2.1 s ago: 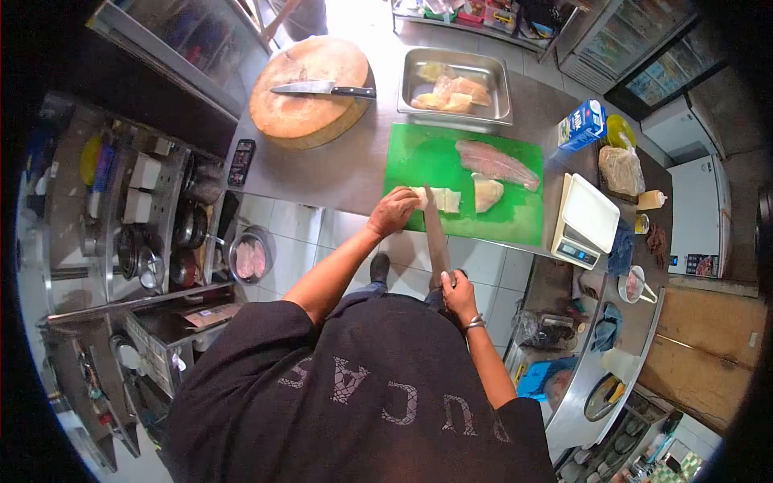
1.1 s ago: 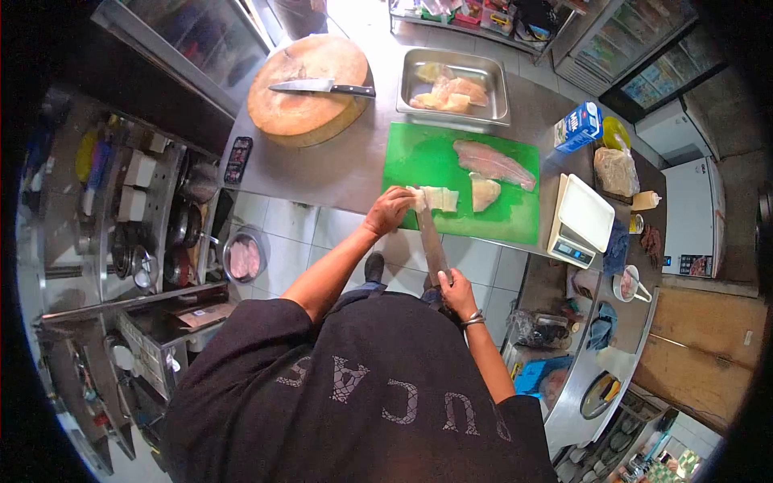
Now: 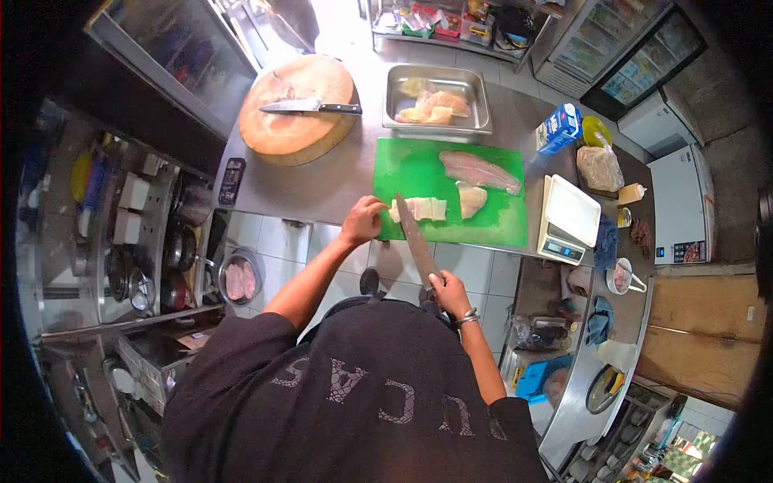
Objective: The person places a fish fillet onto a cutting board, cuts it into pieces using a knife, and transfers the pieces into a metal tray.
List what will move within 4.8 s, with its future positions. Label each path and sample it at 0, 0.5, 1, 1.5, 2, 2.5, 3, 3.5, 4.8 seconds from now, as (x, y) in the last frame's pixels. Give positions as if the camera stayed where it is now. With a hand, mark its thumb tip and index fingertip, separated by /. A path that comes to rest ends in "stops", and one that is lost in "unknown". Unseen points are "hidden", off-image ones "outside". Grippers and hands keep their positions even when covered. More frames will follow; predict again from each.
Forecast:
large chef's knife: (418, 246) (474, 279) (497, 290) (511, 306) (502, 294) (487, 271) (486, 263) (478, 250) (451, 249)
pale strip of fish: (418, 209) (426, 209) (423, 90) (425, 113) stops
triangular pale fish piece: (471, 200) (471, 200) (471, 200) (475, 204) (465, 216) (452, 216) (465, 205) (445, 208) (450, 206)
left hand: (381, 216)/(387, 208) (416, 212)/(405, 208) (442, 93)/(428, 86) (472, 207)/(485, 187) (458, 217)/(470, 202) (450, 219)/(456, 203) (468, 209)/(469, 201) (428, 211)/(425, 203) (442, 217)/(447, 210)
right hand: (433, 274)/(438, 283) (474, 311)/(475, 322) (485, 324)/(481, 333) (497, 337)/(494, 350) (492, 326)/(489, 340) (484, 306)/(484, 319) (484, 298)/(482, 308) (477, 282)/(478, 295) (448, 280)/(449, 291)

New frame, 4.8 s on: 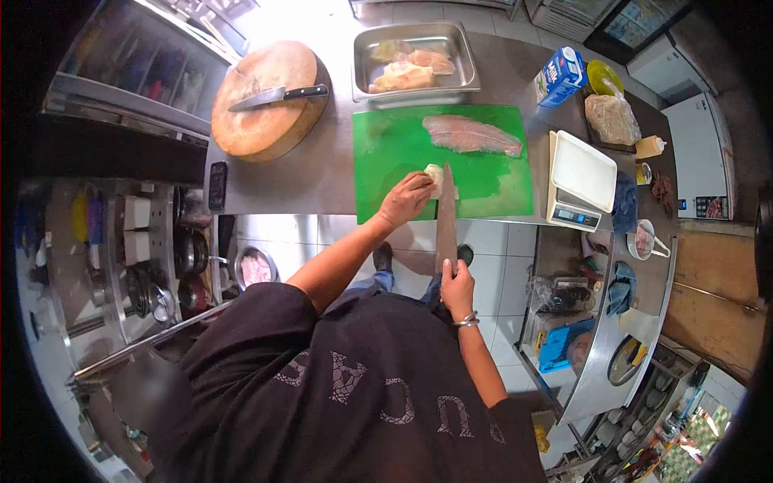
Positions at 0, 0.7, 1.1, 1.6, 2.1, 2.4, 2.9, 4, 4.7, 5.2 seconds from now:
large chef's knife: (447, 226) (445, 221) (443, 217) (440, 206) (441, 218) (441, 230) (472, 270) (429, 225) (507, 283) (477, 366)
left hand: (431, 194)/(436, 185) (429, 195)/(435, 183) (429, 194)/(434, 184) (427, 195)/(433, 184) (428, 194)/(434, 183) (429, 193)/(433, 182) (421, 191)/(443, 181) (391, 183)/(395, 173) (434, 188)/(420, 169) (438, 168)/(441, 173)
right hand: (446, 262)/(450, 273) (449, 255)/(452, 264) (448, 251)/(452, 259) (444, 237)/(449, 247) (448, 252)/(452, 256) (449, 263)/(453, 269) (479, 308)/(483, 318) (438, 263)/(444, 271) (499, 318)/(501, 329) (467, 377)/(461, 384)

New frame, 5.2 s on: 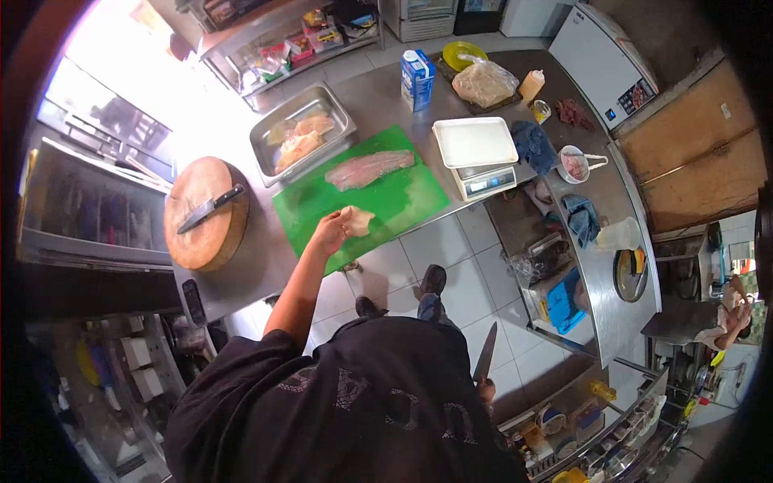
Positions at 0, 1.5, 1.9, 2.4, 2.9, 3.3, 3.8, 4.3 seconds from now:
large chef's knife: (486, 359) (493, 357) (495, 349) (491, 307) (426, 255) (357, 233) stops
triangular pale fish piece: (356, 221) (297, 147) stops
pink fish fillet: (368, 169) (368, 166) (375, 171) (364, 158) (360, 203) stops
left hand: (350, 208)/(356, 211) (387, 169)/(389, 150) (382, 173)/(380, 158) (361, 171)/(356, 160) (318, 237)/(327, 231) (312, 250)/(315, 243) (323, 240)/(323, 234) (336, 249)/(327, 227)
right hand: (481, 373)/(480, 382) (490, 369)/(485, 379) (492, 366)/(488, 374) (493, 331)/(494, 341) (438, 291)/(443, 298) (379, 261)/(384, 256) (388, 262)/(393, 255) (382, 254)/(385, 246)

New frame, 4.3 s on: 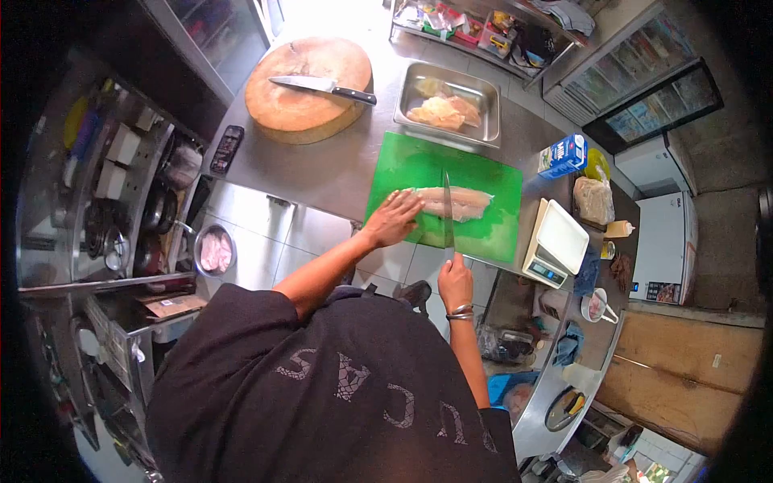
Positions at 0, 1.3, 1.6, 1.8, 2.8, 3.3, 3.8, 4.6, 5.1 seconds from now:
large chef's knife: (448, 225) (449, 224) (448, 225) (448, 205) (467, 293) (467, 281) (466, 282) (476, 236) (476, 230)
pink fish fillet: (451, 203) (451, 203) (451, 203) (451, 203) (451, 203) (451, 203) (451, 203) (466, 205) (471, 204)
tapered pink fish piece: hidden hidden hidden hidden hidden (418, 195) (445, 116) stops
left hand: (414, 224)/(424, 201) (431, 223)/(436, 199) unknown
right hand: (449, 261)/(454, 256) (448, 262)/(454, 259) (448, 263)/(454, 260) (446, 240)/(450, 236) (456, 326)/(459, 327) (456, 318)/(459, 317) (460, 318)/(463, 318) (469, 275)/(475, 276) (473, 269)/(477, 268)

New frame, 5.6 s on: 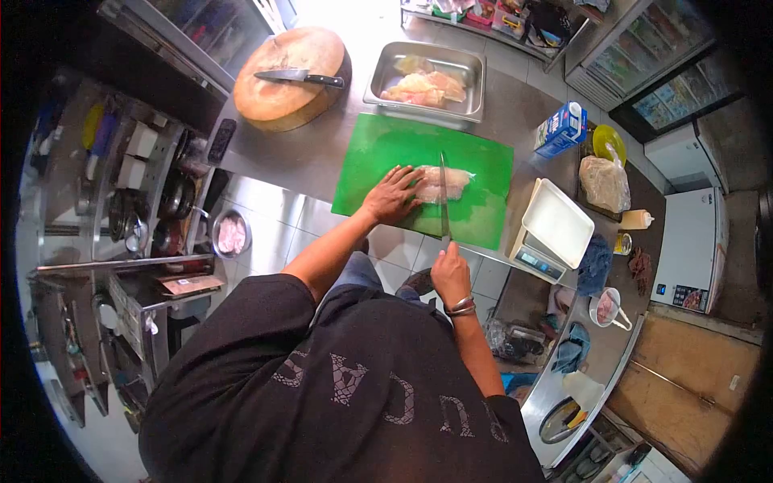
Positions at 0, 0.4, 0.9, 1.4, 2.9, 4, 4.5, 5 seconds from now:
large chef's knife: (444, 208) (443, 208) (441, 207) (442, 208) (441, 194) (454, 237) (441, 214) (455, 227)
pink fish fillet: (441, 184) (441, 184) (441, 184) (441, 184) (441, 184) (413, 189) (402, 193) (417, 194)
left hand: (419, 201)/(426, 179) (418, 203)/(425, 180) (429, 197)/(435, 180) (430, 197)/(433, 181) (430, 199)/(435, 183) (408, 201)/(420, 181) (405, 197)/(400, 189) (428, 195)/(425, 191)
right hand: (441, 253)/(449, 251) (440, 254)/(448, 248) (440, 253)/(448, 248) (441, 253)/(449, 249) (440, 238)/(447, 234) (447, 275)/(453, 276) (437, 248)/(451, 243) (453, 250)/(451, 254)

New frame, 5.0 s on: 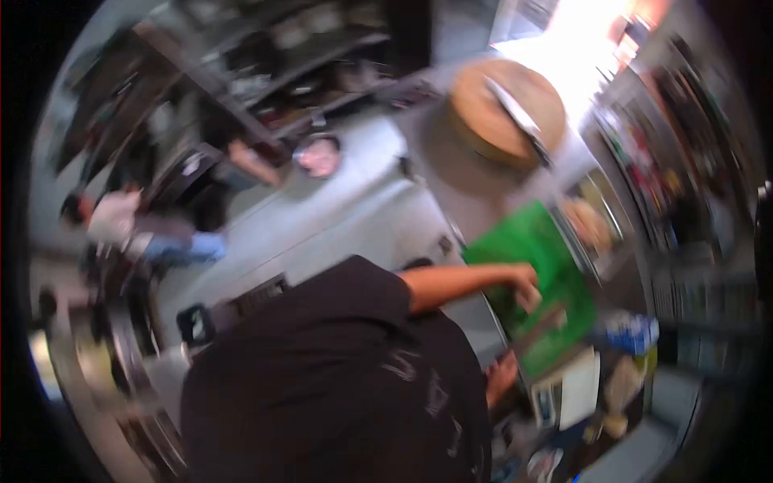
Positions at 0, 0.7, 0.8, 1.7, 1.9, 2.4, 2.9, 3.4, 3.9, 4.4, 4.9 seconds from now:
large chef's knife: (525, 339) (518, 316) (520, 311) (511, 309) (508, 312) (501, 316) (501, 314) (485, 338) (508, 334) (507, 309) (494, 371)
left hand: (530, 302)/(528, 295) (517, 292)/(523, 292) (516, 293)/(522, 293) (512, 292)/(521, 292) (513, 291)/(522, 291) (512, 291)/(520, 291) (514, 291)/(522, 289) (516, 287)/(525, 287) (510, 279)/(518, 284) (508, 279)/(514, 280) (520, 301)/(536, 311)
right hand: (512, 354)/(505, 354) (504, 335)/(494, 343) (506, 330)/(495, 338) (498, 329)/(487, 343) (494, 333)/(485, 346) (487, 336)/(479, 351) (487, 334)/(477, 348) (479, 369)/(476, 380) (491, 359)/(479, 373) (496, 331)/(486, 343) (471, 389)/(459, 400)

